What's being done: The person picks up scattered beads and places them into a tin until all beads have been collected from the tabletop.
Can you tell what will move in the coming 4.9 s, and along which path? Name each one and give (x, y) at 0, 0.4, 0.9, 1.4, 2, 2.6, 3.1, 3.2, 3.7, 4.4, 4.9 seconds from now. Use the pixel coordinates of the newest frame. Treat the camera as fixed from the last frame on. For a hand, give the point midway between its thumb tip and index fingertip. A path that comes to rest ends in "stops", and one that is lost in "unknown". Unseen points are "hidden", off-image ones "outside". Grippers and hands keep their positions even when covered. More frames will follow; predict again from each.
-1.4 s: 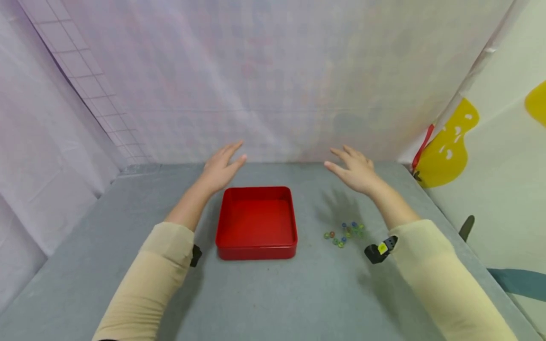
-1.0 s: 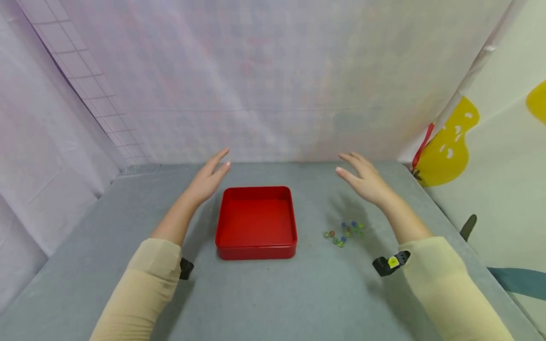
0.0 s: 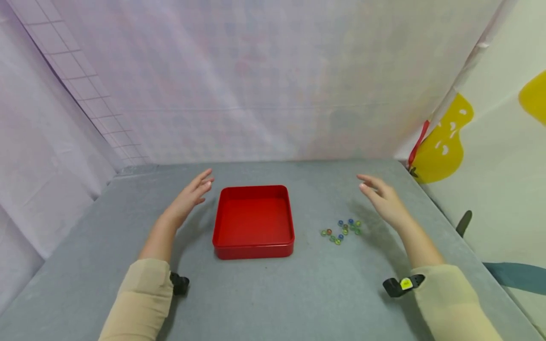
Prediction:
left hand: (221, 176) (221, 185) (224, 198) (226, 203) stops
right hand: (365, 180) (370, 190) (372, 201) (371, 208) (368, 212) (365, 217) stops

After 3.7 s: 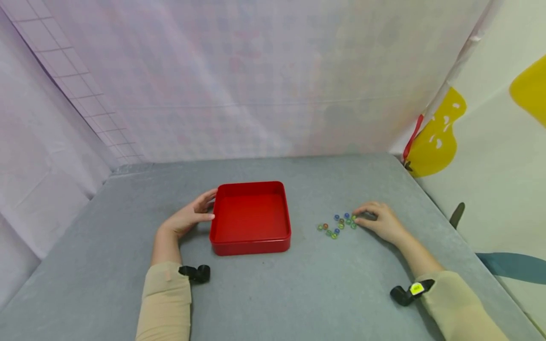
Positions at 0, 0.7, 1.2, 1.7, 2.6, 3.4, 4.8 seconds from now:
yellow-green glass bead: (354, 217) (355, 216) (354, 216) (355, 213) (342, 204) (321, 197) (288, 197)
right hand: (359, 216) (360, 216) (360, 214) (360, 212) (347, 203) (327, 197) (295, 197)

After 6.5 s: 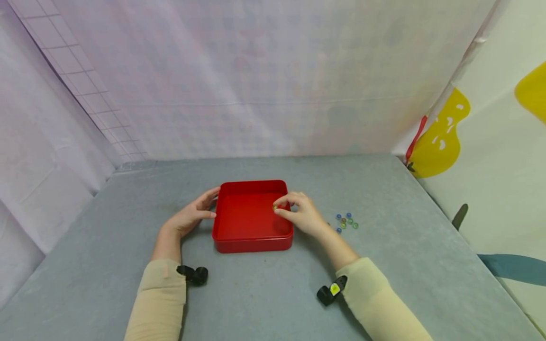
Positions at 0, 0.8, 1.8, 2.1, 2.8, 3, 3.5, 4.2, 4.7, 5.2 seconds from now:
yellow-green glass bead: (275, 207) (275, 208) (261, 232) stops
right hand: (282, 208) (283, 210) (283, 209) (283, 208) (285, 207) (288, 207) (295, 205) (307, 205) (320, 202) (330, 201)

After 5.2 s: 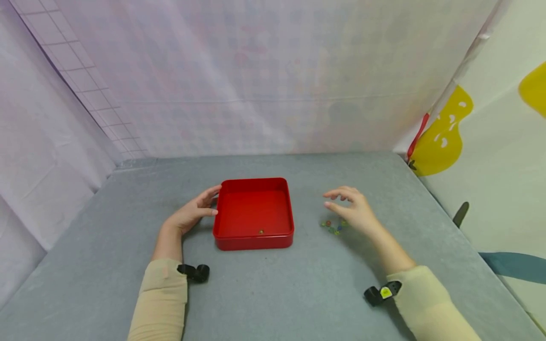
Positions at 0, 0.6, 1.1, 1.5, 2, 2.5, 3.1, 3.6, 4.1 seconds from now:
right hand: (331, 199) (344, 199) (352, 200) (356, 202) (356, 206) (355, 208) stops

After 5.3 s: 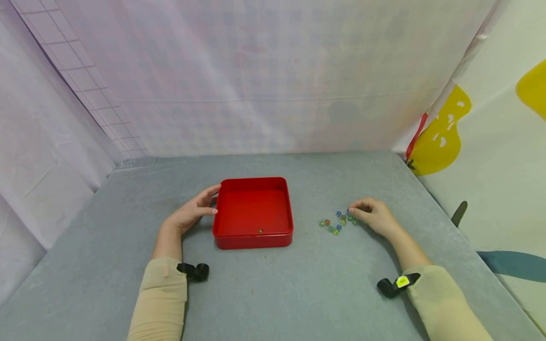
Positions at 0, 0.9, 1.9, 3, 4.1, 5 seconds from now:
blue glass bead: (348, 210) (345, 207) (326, 205) (301, 203) (283, 204) (280, 203)
right hand: (355, 208) (352, 205) (333, 204) (309, 203) (293, 202) (289, 202)

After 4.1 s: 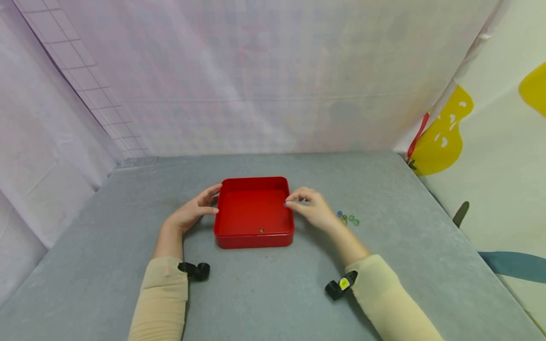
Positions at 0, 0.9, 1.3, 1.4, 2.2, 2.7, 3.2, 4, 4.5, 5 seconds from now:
blue glass bead: (285, 204) (281, 203) (281, 203) (273, 226) (273, 226) (273, 226) hidden hidden hidden hidden
right hand: (294, 202) (290, 202) (290, 202) (290, 202) (292, 200) (298, 200) (306, 199) (326, 196) (335, 198) (346, 200)

